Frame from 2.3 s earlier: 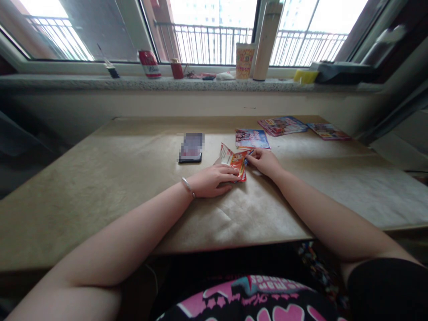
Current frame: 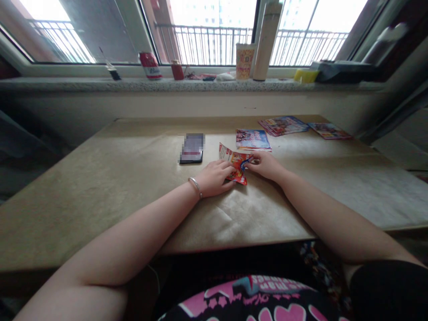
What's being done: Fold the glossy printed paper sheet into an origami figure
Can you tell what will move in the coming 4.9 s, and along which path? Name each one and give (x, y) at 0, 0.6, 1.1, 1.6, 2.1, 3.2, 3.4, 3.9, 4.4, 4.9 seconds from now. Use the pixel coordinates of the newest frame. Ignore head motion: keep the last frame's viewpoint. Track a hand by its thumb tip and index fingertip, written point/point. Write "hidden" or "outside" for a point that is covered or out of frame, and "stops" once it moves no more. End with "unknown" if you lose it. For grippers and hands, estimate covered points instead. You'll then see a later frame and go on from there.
left hand: (236, 183)/(236, 175) (235, 184)/(238, 150) (232, 169)/(234, 152) (232, 166)/(227, 161) (233, 167)/(229, 161) (228, 162)/(229, 161) (229, 163)/(231, 163) (232, 166)/(230, 167) stops
right hand: (244, 165)/(241, 162) (240, 168)/(241, 168) (240, 164)/(237, 164) (236, 168)/(232, 164) (237, 165)/(232, 163) (240, 164)/(239, 163) (240, 164)/(241, 164) (239, 166)/(239, 167) (238, 167)/(237, 169) (238, 168)/(236, 170)

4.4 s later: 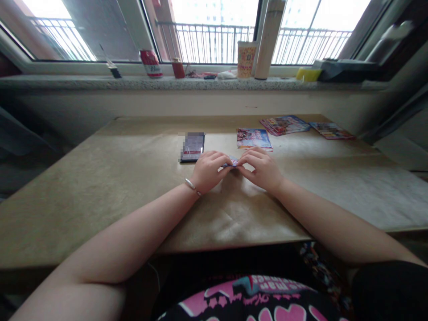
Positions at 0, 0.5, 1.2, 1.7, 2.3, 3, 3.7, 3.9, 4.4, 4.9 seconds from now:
glossy printed origami paper: (233, 163) (233, 164) (233, 164) (233, 164) (232, 164) (232, 158) (235, 151) (236, 153) (238, 157) (236, 159)
left hand: (233, 167)/(231, 167) (231, 167)/(230, 166) (232, 166)/(230, 168) (231, 166)/(229, 168) (231, 166)/(229, 168) (223, 160)/(224, 160) (229, 171)/(226, 142) (227, 168)/(228, 148) (227, 167)/(231, 155) (230, 168)/(232, 159)
right hand: (239, 166)/(238, 168) (238, 168)/(237, 169) (238, 167)/(237, 169) (238, 166)/(238, 168) (240, 165)/(240, 167) (243, 160)/(242, 160) (247, 153)/(249, 152) (245, 156)/(247, 155) (246, 162)/(244, 164) (244, 154)/(247, 142)

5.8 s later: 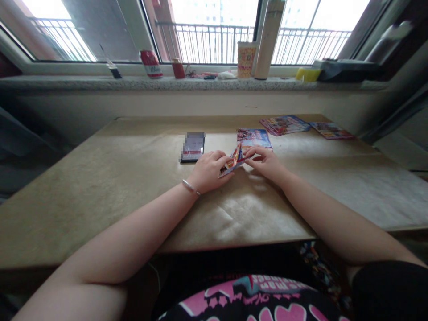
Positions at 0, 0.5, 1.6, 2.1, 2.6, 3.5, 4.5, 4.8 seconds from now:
left hand: (233, 174)/(232, 161) (232, 187)/(235, 170) (230, 170)/(230, 168) (225, 170)/(231, 153) (224, 171)/(221, 138) (230, 165)/(218, 143) (223, 166)/(211, 140) (222, 163)/(212, 139)
right hand: (245, 162)/(244, 161) (250, 175)/(245, 177) (242, 171)/(243, 165) (243, 169)/(239, 164) (241, 164)/(237, 161) (241, 162)/(244, 152) (241, 161)/(242, 159) (242, 160)/(239, 156)

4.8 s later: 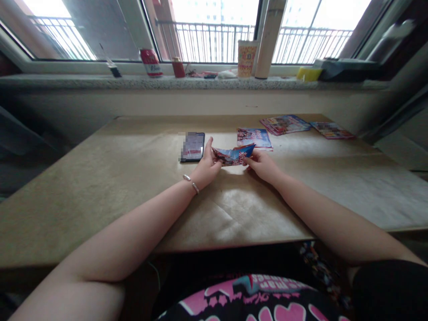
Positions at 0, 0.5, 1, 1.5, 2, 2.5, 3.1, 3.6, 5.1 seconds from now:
left hand: (222, 163)/(212, 138) (226, 165)/(227, 147) (228, 161)/(227, 152) (230, 161)/(228, 152) (231, 159)/(227, 155) (231, 155)/(228, 155) (234, 158)/(228, 157) (233, 158)/(229, 157) (236, 163)/(233, 159)
right hand: (242, 160)/(239, 156) (242, 161)/(240, 161) (239, 161)/(235, 161) (232, 157)/(231, 158) (231, 156)/(233, 157) (233, 154)/(234, 157) (235, 154)/(238, 158) (233, 158)/(235, 155) (232, 165)/(230, 159)

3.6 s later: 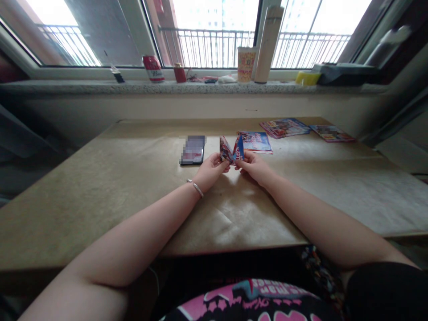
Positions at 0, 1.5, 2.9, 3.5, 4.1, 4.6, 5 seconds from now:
glossy printed origami paper: (232, 152) (232, 156) (230, 161) (229, 166) stops

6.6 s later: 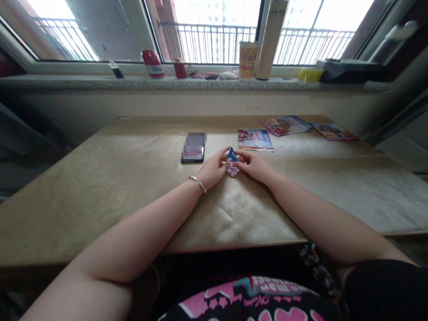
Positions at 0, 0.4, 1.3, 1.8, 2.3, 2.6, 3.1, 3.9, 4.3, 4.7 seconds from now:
left hand: (230, 166)/(231, 148) (228, 167)/(233, 156) (231, 171)/(232, 160) (229, 168)/(232, 159) (229, 168)/(228, 157) (229, 168)/(229, 157) (229, 168)/(231, 156) (230, 165)/(229, 158) (226, 165)/(223, 162) (228, 168)/(227, 167)
right hand: (234, 165)/(230, 155) (234, 166)/(234, 160) (230, 174)/(233, 163) (236, 167)/(235, 166) (231, 173)/(230, 159) (230, 174)/(230, 154) (231, 172)/(232, 153) (232, 174)/(232, 170) (237, 172)/(236, 170) (242, 166)/(240, 167)

